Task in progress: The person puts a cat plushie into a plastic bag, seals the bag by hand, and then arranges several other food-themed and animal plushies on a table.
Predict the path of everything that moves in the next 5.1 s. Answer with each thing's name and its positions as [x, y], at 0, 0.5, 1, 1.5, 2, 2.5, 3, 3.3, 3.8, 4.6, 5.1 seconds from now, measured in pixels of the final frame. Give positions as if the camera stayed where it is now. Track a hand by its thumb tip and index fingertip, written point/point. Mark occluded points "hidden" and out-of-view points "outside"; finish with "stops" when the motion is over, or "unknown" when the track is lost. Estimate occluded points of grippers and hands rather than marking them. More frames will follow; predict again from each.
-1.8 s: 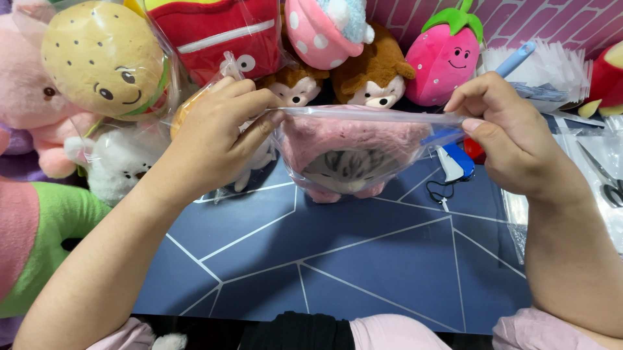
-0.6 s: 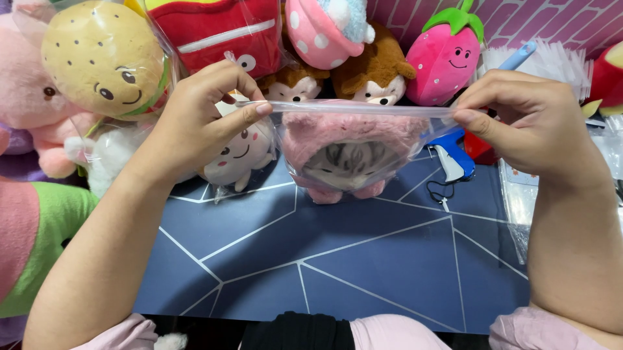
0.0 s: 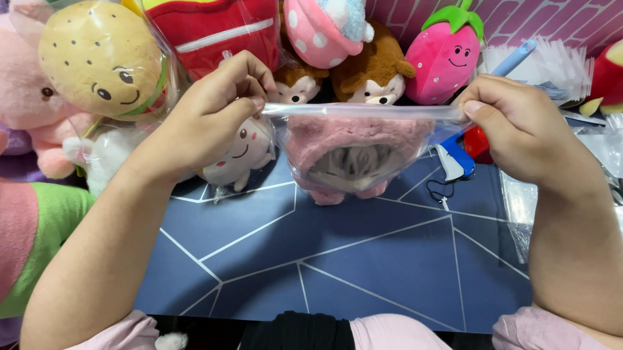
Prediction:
pink hooded cat plushie in a clear plastic bag: [354, 152] [353, 157] [352, 156] [347, 156] [353, 159] [355, 160] [354, 166] [354, 168] [355, 168] [358, 173] [357, 168]
left hand: [247, 106]/[268, 97] [286, 115]/[274, 117] [269, 114]/[277, 106] [263, 107]/[269, 105] [295, 129]/[288, 123] [292, 116]/[281, 129] [294, 127]/[284, 128] [300, 145]/[301, 136] [280, 129]/[293, 128] [288, 139]/[279, 146] [292, 137]/[285, 141]
right hand: [473, 102]/[463, 121] [455, 102]/[482, 140] [459, 112]/[446, 111] [416, 129]/[414, 122] [426, 139]/[419, 130] [432, 127]/[441, 143] [422, 146]/[445, 146] [424, 156]/[430, 138] [436, 128]/[445, 143] [427, 159]/[432, 154] [433, 140]/[436, 143]

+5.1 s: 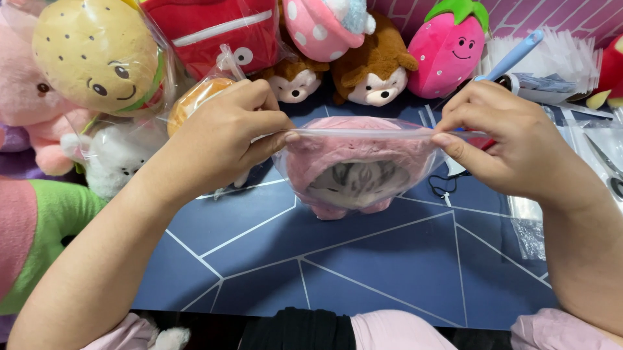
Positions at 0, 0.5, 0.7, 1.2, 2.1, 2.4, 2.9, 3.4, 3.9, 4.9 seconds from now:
pink hooded cat plushie in a clear plastic bag: [357, 165] [359, 114] [361, 124] [362, 136] [360, 152] [360, 154] [360, 149] [371, 139] [376, 119] [377, 103]
left hand: [291, 134]/[284, 138] [303, 67]/[284, 80] [303, 124]/[290, 133] [293, 164]/[293, 165] [279, 190]/[276, 181] [273, 199]/[272, 187] [284, 253]/[301, 231] [325, 187]/[348, 180] [331, 139]/[330, 126] [325, 120]/[323, 104]
right hand: [436, 136]/[439, 139] [446, 74]/[449, 81] [436, 126]/[438, 133] [452, 164]/[456, 169] [461, 175]/[478, 197] [460, 178]/[467, 207] [460, 158]/[469, 181] [467, 152]/[480, 171] [474, 114]/[472, 141] [517, 129]/[510, 133]

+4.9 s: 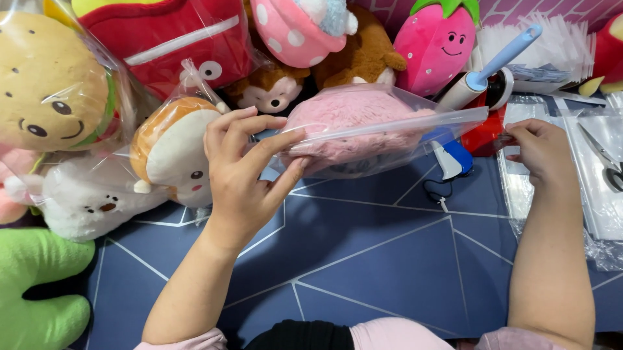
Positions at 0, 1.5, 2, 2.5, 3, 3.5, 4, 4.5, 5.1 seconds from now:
pink hooded cat plushie in a clear plastic bag: [362, 129] [367, 134] [365, 135] [366, 134] [366, 135] [366, 135] [367, 136] [368, 144] [364, 144]
left hand: [305, 151]/[300, 135] [310, 157]/[307, 141] [312, 159]/[309, 144] [314, 162]/[312, 148] [314, 163]/[311, 150] [314, 164]/[312, 149] [316, 165]/[313, 152] [320, 179]/[320, 168] [319, 183]/[318, 171]
right hand: [511, 128]/[503, 132] [502, 143]/[499, 148] [495, 145]/[493, 150] [499, 144]/[495, 149] [493, 143]/[488, 148] [499, 142]/[498, 149] [492, 151]/[492, 151] [545, 155]/[535, 153] [462, 152]/[462, 152]

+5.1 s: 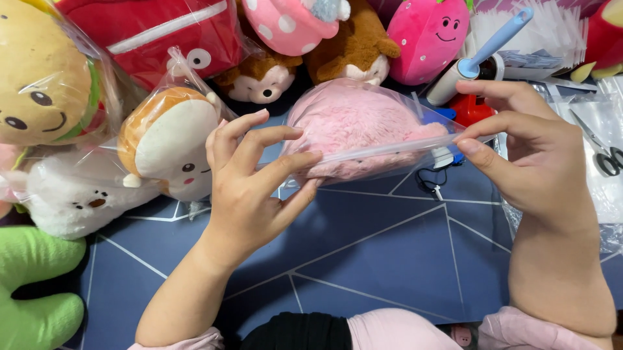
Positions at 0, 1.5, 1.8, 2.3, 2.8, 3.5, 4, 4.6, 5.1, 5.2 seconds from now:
pink hooded cat plushie in a clear plastic bag: [360, 131] [356, 129] [354, 129] [358, 128] [353, 117] stops
left hand: [315, 172]/[314, 160] [318, 171]/[311, 165] [316, 171]/[311, 163] [316, 169]/[311, 159] [294, 139]/[290, 126] [270, 143]/[289, 121] [276, 132]/[274, 117] stops
right hand: [459, 138]/[459, 138] [431, 120]/[433, 118] [421, 144]/[411, 119] [432, 149]/[455, 90] [450, 119]/[483, 74] [448, 85]/[447, 85] [524, 93]/[530, 84] [500, 115]/[492, 118] [503, 115]/[503, 117] [504, 117]/[506, 121]

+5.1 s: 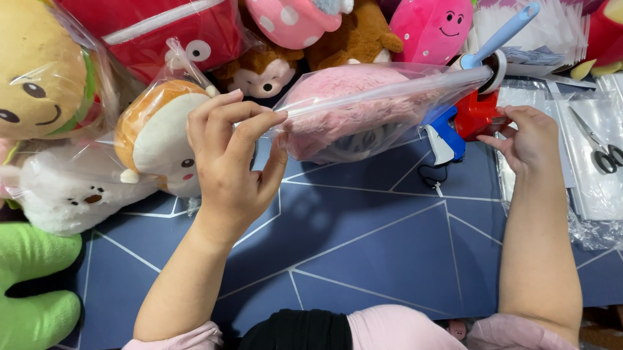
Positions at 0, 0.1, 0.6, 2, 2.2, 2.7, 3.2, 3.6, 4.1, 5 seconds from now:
pink hooded cat plushie in a clear plastic bag: [360, 112] [362, 112] [362, 113] [349, 124] [346, 136] [380, 160] [386, 154] [384, 153] [385, 152] [385, 146]
left hand: [277, 128]/[280, 115] [277, 128]/[280, 115] [279, 129]/[282, 118] [282, 141]/[282, 127] [306, 166]/[303, 157] [378, 249]/[370, 259] [381, 244]/[381, 255] [380, 241]/[380, 252] [378, 238]/[371, 249] [356, 215]/[362, 218]
right hand: [504, 111]/[503, 114] [504, 113]/[507, 118] [505, 124]/[505, 129] [543, 132]/[521, 127] [438, 170]/[397, 150] [436, 245]/[408, 230] [430, 231]/[403, 227] [422, 226]/[399, 218] [415, 230]/[406, 203] [503, 198]/[500, 166]

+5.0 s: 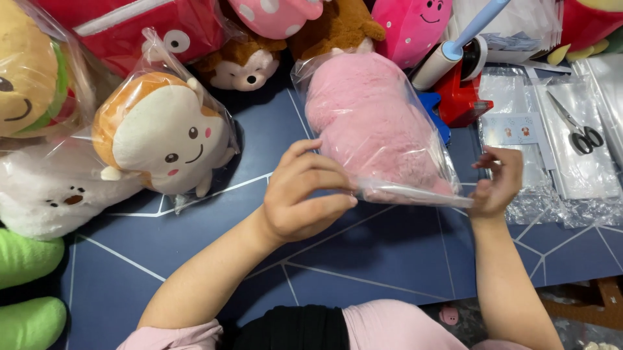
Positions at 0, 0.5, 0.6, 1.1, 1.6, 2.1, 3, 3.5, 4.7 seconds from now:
pink hooded cat plushie in a clear plastic bag: [372, 128] [348, 98] [334, 95] [325, 92] [330, 93] [326, 100] [313, 74] [302, 82] [303, 78]
left hand: [346, 198]/[352, 201] [280, 89]/[247, 52] [264, 78]/[228, 45] [212, 49]/[181, 27] [197, 61]/[222, 48] [168, 43]/[204, 42] [287, 100]/[269, 85] [285, 129]/[230, 89] [302, 148]/[233, 91]
right hand: [488, 180]/[484, 149] [461, 82]/[471, 49] [446, 61]/[459, 30] [447, 38]/[446, 38] [449, 35]/[448, 26] [483, 40]/[480, 31] [349, 108]/[349, 99] [343, 120]/[357, 88] [318, 138]/[349, 97]

